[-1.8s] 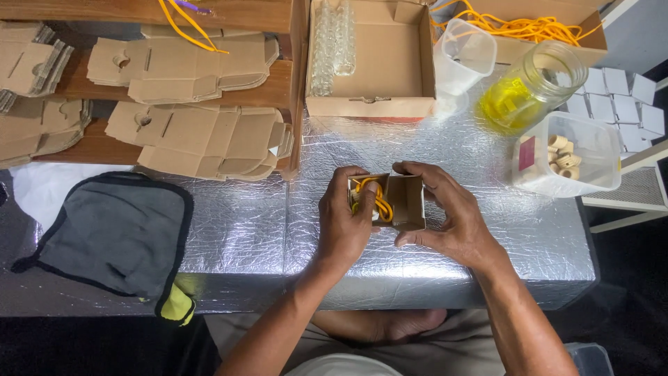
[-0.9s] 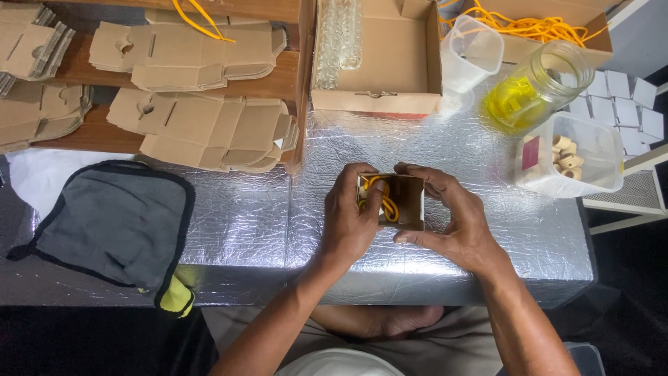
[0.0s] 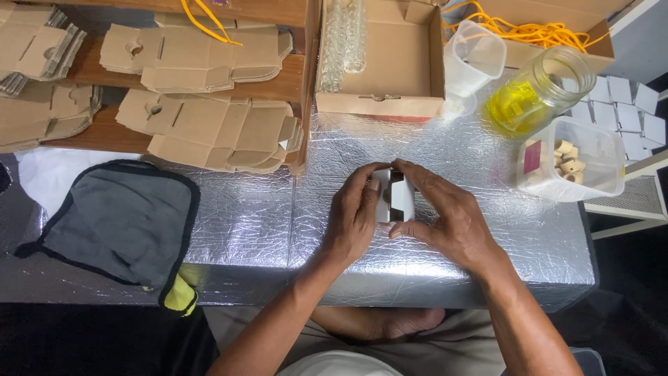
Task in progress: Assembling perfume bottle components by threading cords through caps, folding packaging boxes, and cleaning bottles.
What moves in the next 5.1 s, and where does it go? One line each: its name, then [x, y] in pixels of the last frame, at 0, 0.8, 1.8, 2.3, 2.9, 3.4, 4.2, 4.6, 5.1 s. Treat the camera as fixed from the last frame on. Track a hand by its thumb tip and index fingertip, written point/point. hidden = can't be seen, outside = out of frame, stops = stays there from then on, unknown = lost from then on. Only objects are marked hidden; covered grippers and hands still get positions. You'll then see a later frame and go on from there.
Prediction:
small white cardboard box: [392, 196] [392, 141] [386, 145] [397, 152] [395, 144] [395, 139] [388, 149] [388, 150] [401, 149]
left hand: [372, 179]/[388, 164] [378, 125]/[398, 120] [373, 127]/[391, 124] [390, 129]/[394, 126] [391, 124]/[395, 126] [394, 121]/[390, 115] [389, 123]/[389, 116] [381, 120]/[389, 114] [406, 120]/[395, 127]
right hand: [391, 230]/[400, 162] [383, 171]/[389, 128] [377, 190]/[378, 122] [379, 177]/[392, 119] [381, 167]/[395, 107] [379, 166]/[396, 104] [375, 176]/[395, 112] [375, 178]/[394, 109] [383, 179]/[400, 103]

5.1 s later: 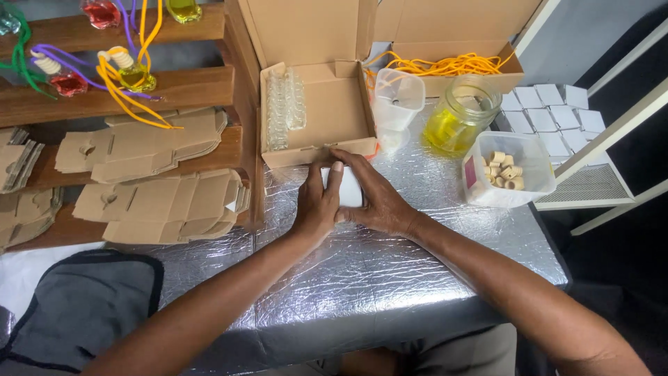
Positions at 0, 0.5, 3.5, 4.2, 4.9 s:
left hand: [340, 162]/[338, 169] [329, 151]/[344, 161] [366, 176]/[376, 187] [360, 178]/[361, 188] [316, 149]/[321, 151]

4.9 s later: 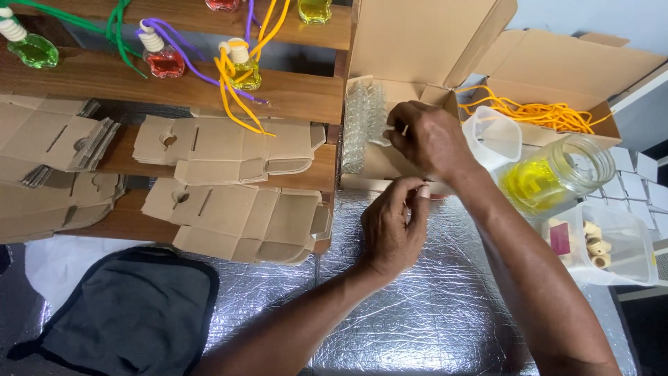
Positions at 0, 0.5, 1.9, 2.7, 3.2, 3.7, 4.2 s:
small clear glass bottle: [380, 136] [440, 191] [443, 196] hidden hidden hidden hidden
gray and lime-green cloth: hidden hidden [354, 362] [444, 247] [423, 257] [414, 253] [421, 251]
left hand: [422, 189]/[424, 190] [444, 203]/[440, 180] [300, 371]/[301, 360] [433, 209]/[430, 214] [432, 206]/[416, 220] [404, 209]/[399, 223] [418, 201]/[403, 226]
right hand: [394, 135]/[395, 125] [465, 190]/[464, 178] [456, 207]/[457, 189] [446, 218]/[440, 221] [441, 201]/[435, 210] [430, 236]/[433, 224] [437, 224]/[422, 234]

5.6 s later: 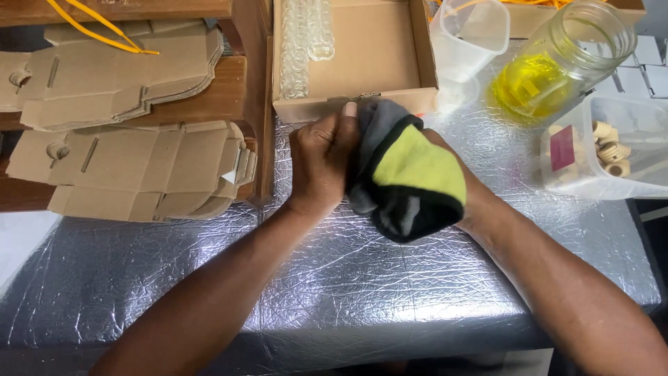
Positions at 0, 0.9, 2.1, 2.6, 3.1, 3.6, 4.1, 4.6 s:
small clear glass bottle: hidden [462, 83] [370, 107] [380, 122] [369, 120] [370, 122] [380, 129] [387, 130]
gray and lime-green cloth: [402, 172] [386, 153] [385, 179] [421, 146] [401, 157] [422, 165] [415, 160] [402, 170]
left hand: [356, 110]/[349, 157] [324, 93]/[330, 138] [372, 114]/[369, 93] [380, 128]/[378, 102] [368, 120]/[378, 104] [363, 117]/[373, 95] [374, 125]/[383, 103] [383, 142]/[391, 108]
right hand: [384, 151]/[387, 152] [458, 80]/[463, 55] [377, 158]/[382, 144] [438, 101]/[456, 94] [405, 124]/[419, 86] [457, 80]/[446, 79] [457, 84]/[432, 70] [407, 127]/[419, 140]

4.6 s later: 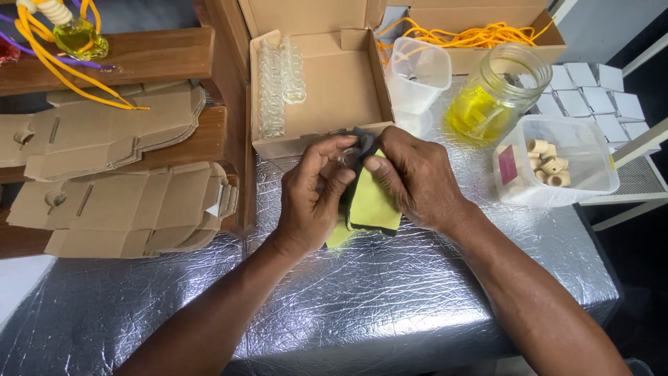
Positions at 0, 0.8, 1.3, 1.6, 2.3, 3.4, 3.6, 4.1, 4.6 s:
gray and lime-green cloth: [367, 193] [370, 202] [366, 212] [371, 204] [370, 212] stops
left hand: [347, 170]/[352, 141] [352, 171]/[350, 147] [341, 148]/[353, 187] [357, 173]/[361, 156] [338, 163]/[356, 185] [340, 176]/[352, 157] [338, 163]/[353, 190] [341, 166]/[356, 178] [349, 176]/[357, 161]
right hand: [367, 156]/[380, 166] [391, 132]/[391, 171] [380, 141]/[385, 177] [387, 131]/[386, 173] [376, 138]/[383, 175] [382, 131]/[385, 172] [374, 140]/[385, 176] [375, 137]/[380, 174] [379, 133]/[384, 173]

